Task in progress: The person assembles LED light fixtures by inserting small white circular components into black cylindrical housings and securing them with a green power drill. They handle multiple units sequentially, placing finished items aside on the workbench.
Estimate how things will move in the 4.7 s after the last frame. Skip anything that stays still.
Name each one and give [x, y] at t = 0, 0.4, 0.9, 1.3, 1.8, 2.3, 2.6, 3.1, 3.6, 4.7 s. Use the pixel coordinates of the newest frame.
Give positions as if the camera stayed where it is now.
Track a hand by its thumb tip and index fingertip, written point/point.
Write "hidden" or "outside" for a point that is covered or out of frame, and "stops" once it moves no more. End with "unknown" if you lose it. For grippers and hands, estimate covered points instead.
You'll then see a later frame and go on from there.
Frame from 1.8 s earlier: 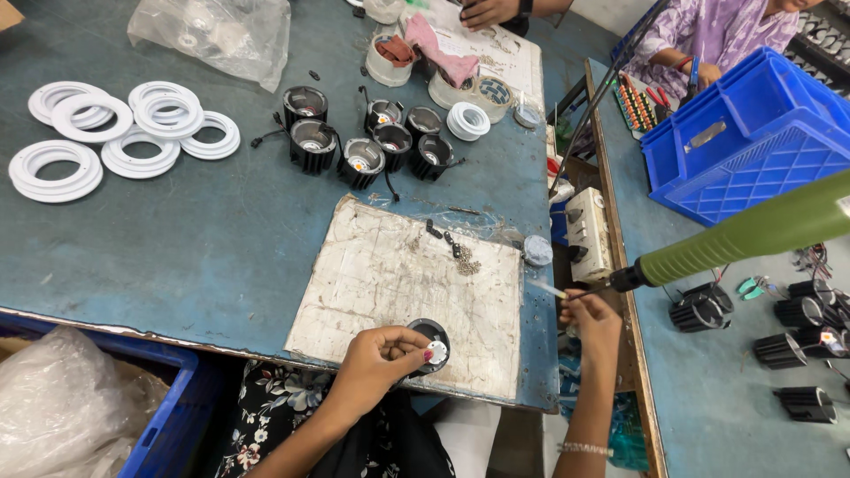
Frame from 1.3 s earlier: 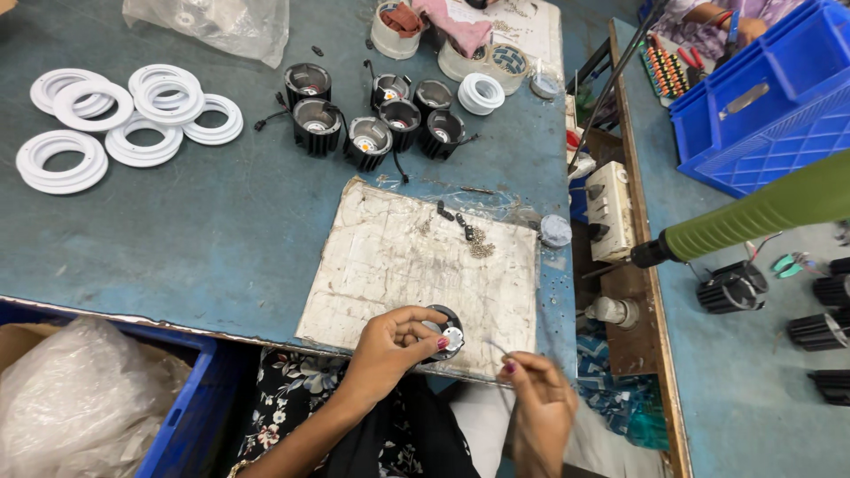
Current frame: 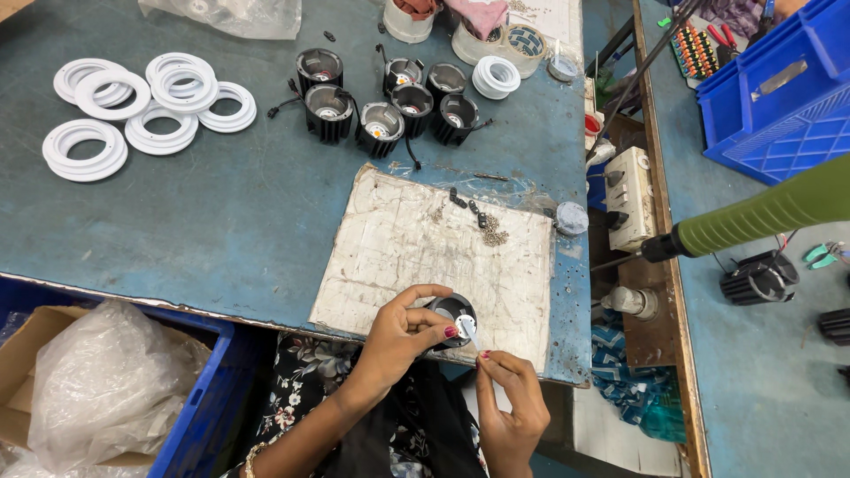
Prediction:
thin white applicator stick: [475, 345] [474, 342] [492, 345] [535, 289] [578, 234] hidden hidden hidden hidden hidden
left hand: [451, 329]/[451, 293] [449, 327]/[447, 292] [451, 328]/[449, 294] [451, 327]/[451, 299] [447, 327]/[448, 296] [443, 327]/[444, 294] [446, 331]/[444, 293] [445, 339]/[448, 294] [444, 338]/[441, 307] [434, 340]/[433, 328]
right hand: [478, 366]/[484, 358] [481, 368]/[486, 358] [504, 364]/[509, 356] [582, 306]/[581, 301] [593, 241]/[594, 234] [576, 313]/[577, 298] [485, 334]/[477, 317] [476, 341]/[468, 326] [476, 332]/[468, 320] [469, 329]/[461, 319]

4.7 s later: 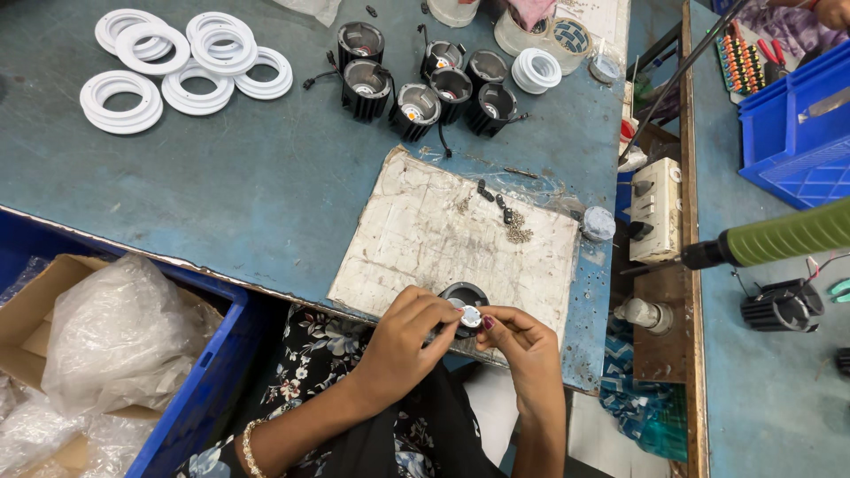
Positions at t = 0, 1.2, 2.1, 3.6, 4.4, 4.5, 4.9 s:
black cylindrical housing: [464, 305] [464, 305] [469, 341] [465, 336] [463, 353] stops
small white round LED chip: [470, 316] [471, 314] [460, 335] hidden [457, 338] stops
left hand: [454, 328]/[455, 316] [461, 318]/[451, 311] [470, 369]/[443, 312] [442, 352]/[488, 333] [443, 364]/[489, 354] [442, 361]/[489, 354] [441, 354]/[488, 351]
right hand: [488, 321]/[479, 310] [486, 321]/[484, 313] [471, 342]/[474, 329] [462, 336]/[467, 333] [454, 384]/[470, 316] [447, 383]/[468, 317] [445, 381]/[463, 317]

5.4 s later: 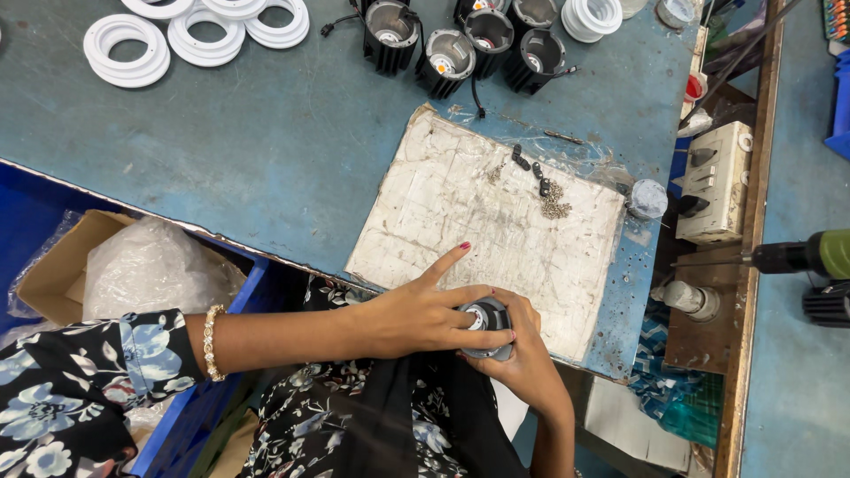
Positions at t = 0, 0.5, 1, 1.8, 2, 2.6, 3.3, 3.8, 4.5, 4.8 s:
left hand: [462, 336]/[512, 342] [461, 329]/[505, 337] [460, 327]/[512, 333] [456, 326]/[506, 338] [453, 327]/[506, 343] [457, 327]/[505, 345] [459, 325]/[513, 333] [461, 321]/[515, 336] [464, 334]/[518, 323] [463, 328]/[517, 310]
right hand: [464, 358]/[489, 293] [462, 359]/[487, 295] [462, 356]/[486, 292] [463, 356]/[485, 292] [464, 356]/[483, 292] [465, 355]/[489, 290] [466, 355]/[487, 290] [465, 352]/[488, 290] [465, 351]/[481, 314] [468, 351]/[482, 319]

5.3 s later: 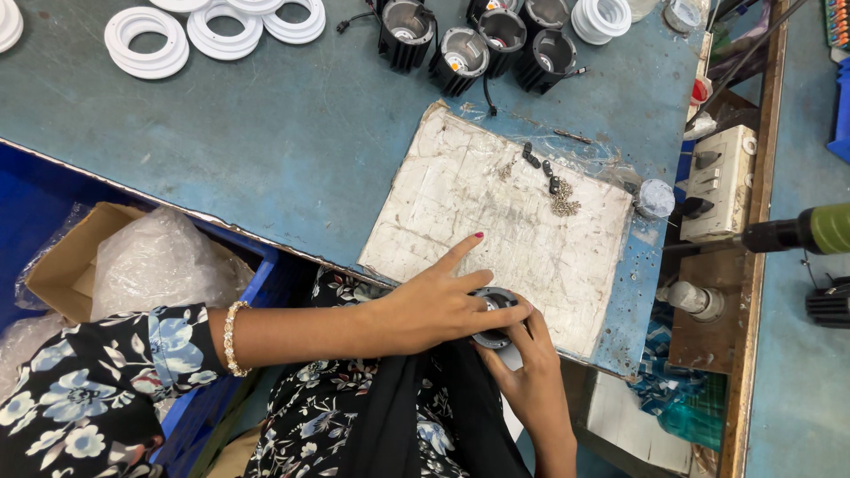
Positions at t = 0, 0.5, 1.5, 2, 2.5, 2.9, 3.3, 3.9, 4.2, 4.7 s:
left hand: [471, 321]/[528, 304] [469, 321]/[521, 301] [472, 328]/[519, 320] [469, 329]/[521, 333] [469, 324]/[525, 317] [470, 325]/[517, 320] [474, 325]/[524, 334] [466, 337]/[521, 336] [464, 348]/[519, 333] [462, 329]/[517, 323]
right hand: [476, 345]/[494, 306] [476, 347]/[491, 311] [478, 349]/[494, 313] [476, 350]/[496, 312] [478, 351]/[494, 311] [478, 351]/[492, 313] [477, 349]/[492, 315] [481, 350]/[529, 308] [483, 353]/[527, 301] [482, 353]/[525, 300]

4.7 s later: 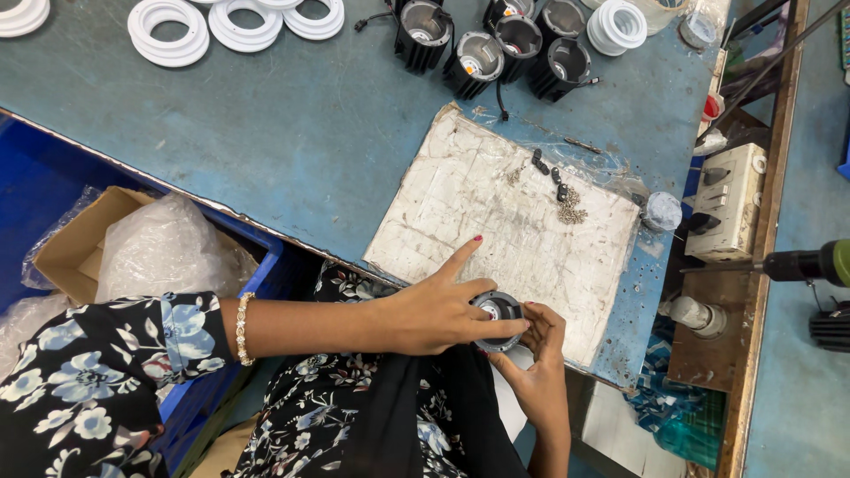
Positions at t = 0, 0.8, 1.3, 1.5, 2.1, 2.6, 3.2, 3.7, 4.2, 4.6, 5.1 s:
green power drill: [837, 263] [837, 263] [837, 263] [837, 263] [837, 263] [837, 263] [837, 263] [837, 263] outside [739, 372] [544, 389]
tiny metal screw: hidden hidden [568, 204] [573, 205] [638, 271] [667, 272] [666, 279] [657, 285] [598, 314] [548, 339] hidden
left hand: [468, 329]/[525, 326] [468, 329]/[531, 320] [467, 333]/[528, 322] [467, 334]/[526, 321] [463, 340]/[525, 316] [463, 342]/[526, 316] [462, 345]/[523, 319] [461, 344]/[518, 323] [461, 334]/[516, 322] [466, 330]/[523, 321] [468, 324]/[525, 321]
right hand: [486, 354]/[532, 304] [582, 234]/[582, 219] [570, 208]/[577, 206] [576, 207]/[581, 207] [644, 277]/[640, 266] [674, 276]/[670, 271] [670, 286]/[670, 285] [703, 308]/[704, 296] outside outside [692, 430]/[687, 417]

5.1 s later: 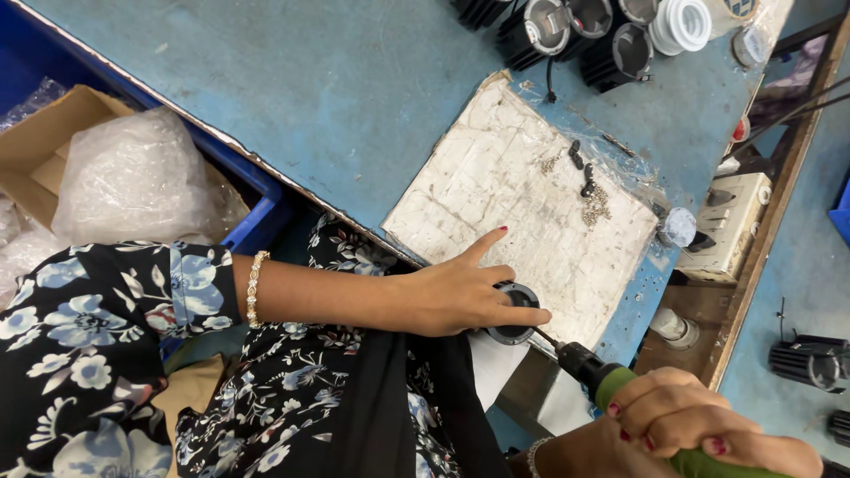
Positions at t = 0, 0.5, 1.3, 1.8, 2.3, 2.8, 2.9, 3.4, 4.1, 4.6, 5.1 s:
black cylindrical housing: [511, 313] [511, 313] [512, 314] [513, 315] [511, 315] [509, 311] [512, 310] [535, 278] stops
green power drill: [671, 425] [649, 405] [640, 395] [640, 392] [643, 389] [793, 393] [815, 368] outside outside outside outside
tiny metal screw: hidden hidden hidden hidden hidden hidden hidden hidden [561, 223] [585, 239] [590, 243]
left hand: [485, 308]/[549, 316] [490, 308]/[547, 317] [488, 310]/[542, 316] [471, 315]/[545, 318] [472, 313]/[542, 316] [490, 327]/[557, 324] [492, 326]/[565, 322] [507, 314]/[595, 265] [557, 230]/[557, 220] [579, 251]/[581, 238] [580, 251]/[584, 242]
right hand: [722, 452]/[716, 438] [689, 427]/[712, 427] [704, 429]/[698, 410] [670, 395]/[638, 387] [684, 380]/[700, 364] outside/[827, 415] outside/[847, 391] outside/[804, 268] outside/[786, 257] outside/[848, 292] outside/[845, 292]

